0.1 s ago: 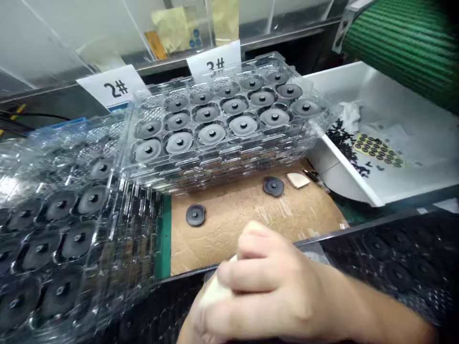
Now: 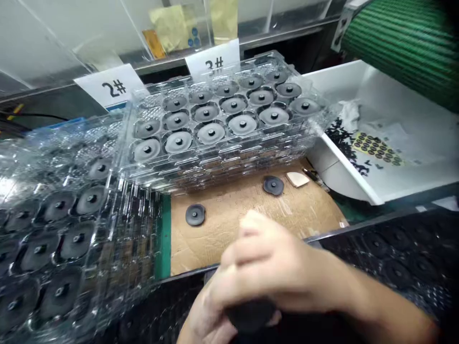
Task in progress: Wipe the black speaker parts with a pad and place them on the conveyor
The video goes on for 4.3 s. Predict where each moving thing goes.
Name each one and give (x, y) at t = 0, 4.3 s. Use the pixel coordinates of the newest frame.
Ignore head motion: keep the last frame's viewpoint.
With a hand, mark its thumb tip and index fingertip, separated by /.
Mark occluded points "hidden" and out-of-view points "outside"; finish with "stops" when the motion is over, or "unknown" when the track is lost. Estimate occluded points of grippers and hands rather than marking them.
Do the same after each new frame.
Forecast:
black speaker cone: (250, 313) (206, 257)
left hand: (260, 265)/(259, 261) (193, 268)/(200, 232)
right hand: (233, 273)/(216, 283) (244, 226)/(232, 222)

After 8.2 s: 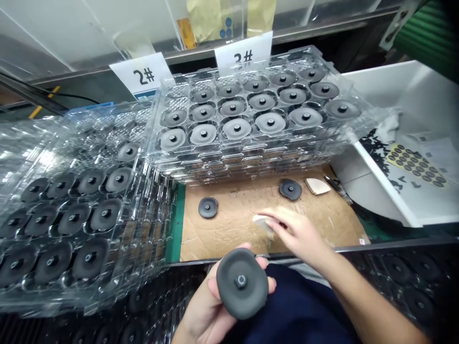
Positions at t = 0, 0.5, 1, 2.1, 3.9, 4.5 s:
black speaker cone: (242, 283) (252, 288) hidden (225, 260) hidden (228, 261)
cream wedge-shaped wiping pad: (263, 223) (255, 253) (237, 319) (219, 231) (212, 252) (219, 241)
left hand: (229, 280)/(248, 250) (255, 266)/(267, 275) (243, 259)/(273, 289) (236, 254)/(233, 225) unknown
right hand: (267, 223)/(255, 218) (260, 288)/(244, 288) (261, 314)/(244, 324) (240, 255)/(221, 242) (240, 255)/(218, 256) (246, 244)/(228, 231)

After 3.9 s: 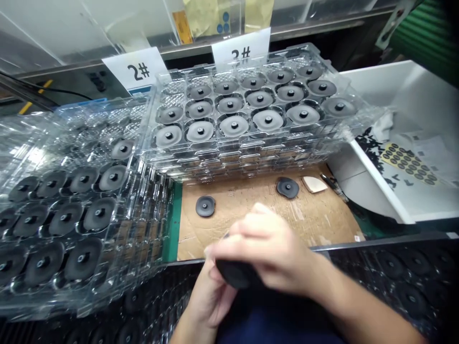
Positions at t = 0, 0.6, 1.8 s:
black speaker cone: hidden (226, 260) (243, 267)
cream wedge-shaped wiping pad: (209, 251) (217, 240) (220, 247)
right hand: (238, 254)/(216, 255) (244, 243)/(226, 229) (245, 245)/(224, 249)

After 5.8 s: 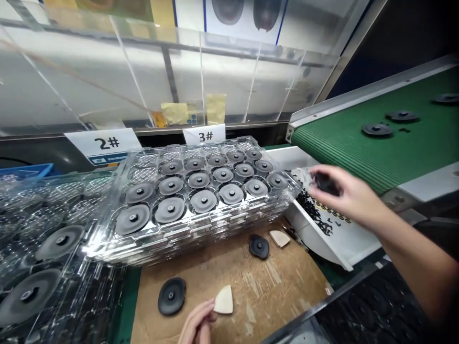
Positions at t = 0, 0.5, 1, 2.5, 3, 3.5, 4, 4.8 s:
black speaker cone: (327, 183) (264, 321) (184, 301) outside outside outside outside outside
cream wedge-shaped wiping pad: (224, 301) (224, 301) (216, 293) outside outside (238, 303) (231, 313) outside
right hand: (308, 193)/(308, 176) (256, 332)/(233, 301) (222, 296)/(210, 288) outside outside (241, 312)/(235, 291) (233, 322)/(226, 319) outside

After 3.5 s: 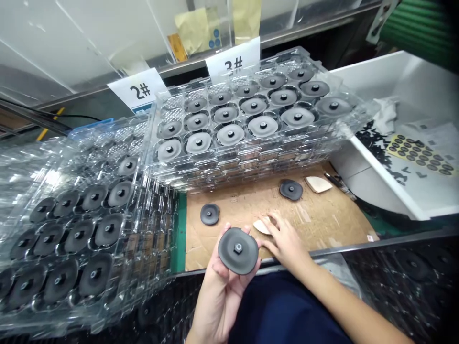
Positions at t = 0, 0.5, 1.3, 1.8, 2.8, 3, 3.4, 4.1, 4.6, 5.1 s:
black speaker cone: (238, 250) (237, 243) (232, 256) (238, 242) (253, 226) (254, 231) (238, 253) (223, 268) (236, 277) (237, 266)
cream wedge-shaped wiping pad: (262, 226) (254, 228) (225, 233) (250, 259) (274, 239) (297, 225) (243, 263) (262, 248) (238, 270) (276, 245)
left hand: (219, 259)/(227, 226) (224, 248)/(229, 225) (239, 257)/(231, 224) (243, 248)/(229, 216) (245, 233)/(231, 207) (247, 241)/(234, 213) (238, 261)/(231, 229) (208, 278)/(213, 236) (234, 275)/(228, 239) (234, 274)/(231, 235)
right hand: (264, 232)/(260, 218) (256, 235)/(250, 232) (234, 254)/(216, 244) (270, 255)/(253, 246) (278, 233)/(271, 232) (295, 235)/(282, 222) (261, 279)/(239, 266) (265, 240)/(258, 243) (250, 277)/(225, 274) (278, 242)/(269, 236)

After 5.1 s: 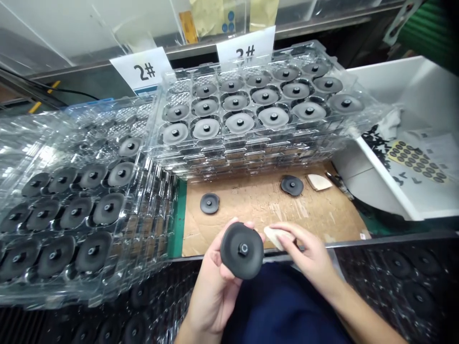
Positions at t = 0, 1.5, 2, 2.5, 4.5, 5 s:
black speaker cone: (242, 250) (255, 270) (251, 260) (247, 268) (252, 242) (262, 237)
cream wedge-shaped wiping pad: (276, 237) (238, 250) (268, 217) (222, 247) (244, 256) (248, 221)
left hand: (240, 257)/(236, 222) (251, 272)/(257, 238) (244, 265)/(252, 230) (242, 254)/(241, 224) (256, 254)/(257, 229) (253, 241)/(263, 215)
right hand: (278, 234)/(270, 228) (265, 246)/(244, 249) (274, 221)/(261, 212) (259, 249)/(234, 252) (265, 259)/(239, 257) (275, 227)/(266, 225)

